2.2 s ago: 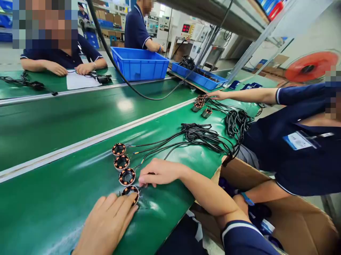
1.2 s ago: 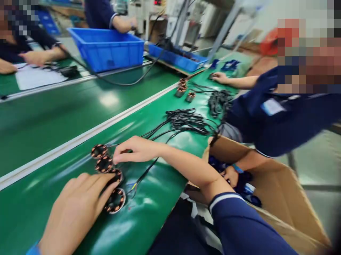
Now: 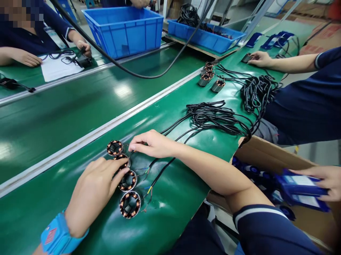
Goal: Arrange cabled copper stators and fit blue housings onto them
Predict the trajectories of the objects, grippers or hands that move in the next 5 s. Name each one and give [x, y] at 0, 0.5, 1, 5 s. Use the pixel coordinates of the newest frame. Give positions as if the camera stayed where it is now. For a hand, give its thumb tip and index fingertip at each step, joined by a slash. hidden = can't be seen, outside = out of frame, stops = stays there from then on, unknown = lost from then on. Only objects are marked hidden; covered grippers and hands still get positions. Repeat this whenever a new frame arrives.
left hand: [126, 173]/[126, 161] [117, 174]/[134, 166] [119, 158]/[121, 150] outside
right hand: [130, 147]/[130, 152] [133, 150]/[134, 152] [123, 137]/[127, 144] unknown

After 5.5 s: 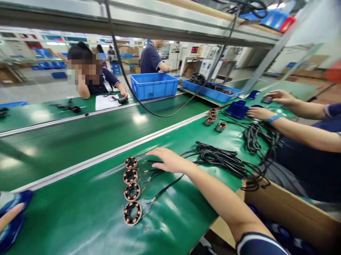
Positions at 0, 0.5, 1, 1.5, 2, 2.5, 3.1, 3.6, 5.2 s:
copper-wound stator with cable: [131, 164] [131, 164] [139, 146] [139, 153] [143, 153] [154, 142] [154, 138] stops
copper-wound stator with cable: [131, 176] [131, 176] [131, 176] [131, 176] [131, 176] [131, 176] [132, 168] [135, 163] [147, 153]
blue plastic housing: hidden hidden [126, 156] [140, 161] [142, 157] [154, 145] [154, 142] stops
blue plastic housing: hidden hidden [87, 197] [87, 197] [87, 197] [79, 199] [115, 175] [138, 174] [147, 157]
right hand: [153, 166]/[146, 155] [141, 171]/[136, 154] [140, 153]/[139, 141] [144, 160]/[140, 145] [137, 161]/[142, 146] [151, 150]/[155, 136] [132, 177]/[128, 163] [136, 173]/[133, 161] [138, 201]/[130, 187]

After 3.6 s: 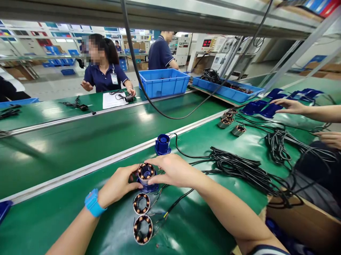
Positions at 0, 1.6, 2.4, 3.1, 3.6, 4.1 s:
copper-wound stator with cable: [146, 171] [157, 157] stops
copper-wound stator with cable: [142, 204] [141, 202] [150, 192] [149, 194] [150, 185] [150, 185]
copper-wound stator with cable: [143, 229] [143, 229] [143, 229] [143, 229] [143, 229] [152, 249]
blue plastic housing: [148, 181] [156, 161] stops
blue plastic housing: hidden [77, 192] [150, 196] [150, 197] [150, 190] [150, 190]
left hand: [143, 184]/[147, 169] [80, 192]/[72, 177] [158, 207]/[149, 183] outside/[145, 233] unknown
right hand: [148, 183]/[144, 169] [148, 213]/[139, 195] [156, 218]/[150, 178] [144, 204]/[145, 181] [155, 252]/[143, 214] outside/[149, 234]

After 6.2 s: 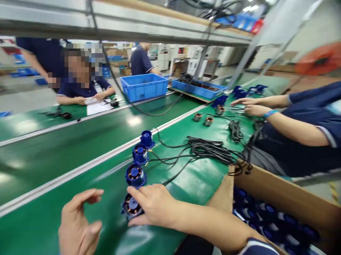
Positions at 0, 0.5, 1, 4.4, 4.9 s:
copper-wound stator with cable: [135, 173] [135, 173] [141, 156] hidden hidden
copper-wound stator with cable: [133, 205] [128, 196] [134, 177] hidden hidden
blue plastic housing: [136, 177] [136, 177] [143, 160] hidden hidden
blue plastic housing: [132, 208] [133, 198] [138, 180] hidden hidden
bundle of black cables: [213, 151] [205, 147] [236, 157] hidden hidden
right hand: [128, 234]/[127, 191] [207, 159]/[201, 136] [232, 161]/[232, 155] unknown

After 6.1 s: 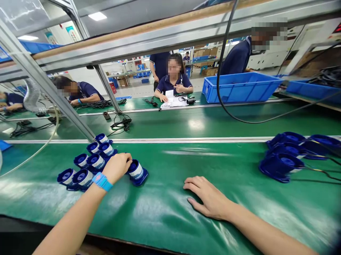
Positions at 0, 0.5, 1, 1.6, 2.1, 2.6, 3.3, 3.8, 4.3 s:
blue plastic housing: [137, 172] [131, 136] [124, 141] [126, 141] [126, 141] [126, 141] [120, 142] stops
left hand: [132, 160]/[130, 162] [127, 132]/[122, 132] [121, 138]/[120, 131] [113, 139]/[114, 135] [114, 139]/[115, 135] [125, 137]/[126, 130] [123, 142]/[121, 142] [117, 157]/[115, 154] [128, 164]/[127, 159]

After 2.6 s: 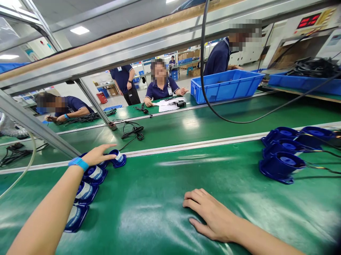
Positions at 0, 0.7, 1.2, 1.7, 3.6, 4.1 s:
blue plastic housing: [118, 159] [109, 160] [107, 162] [107, 162] hidden hidden
left hand: [114, 155]/[115, 146] [112, 161]/[111, 160] [107, 179]/[106, 174] [119, 186]/[118, 179] unknown
right hand: [192, 221]/[184, 210] [192, 222]/[184, 210] [192, 221]/[184, 211] [192, 222]/[184, 211] [183, 209]/[181, 201] [187, 217]/[187, 211]

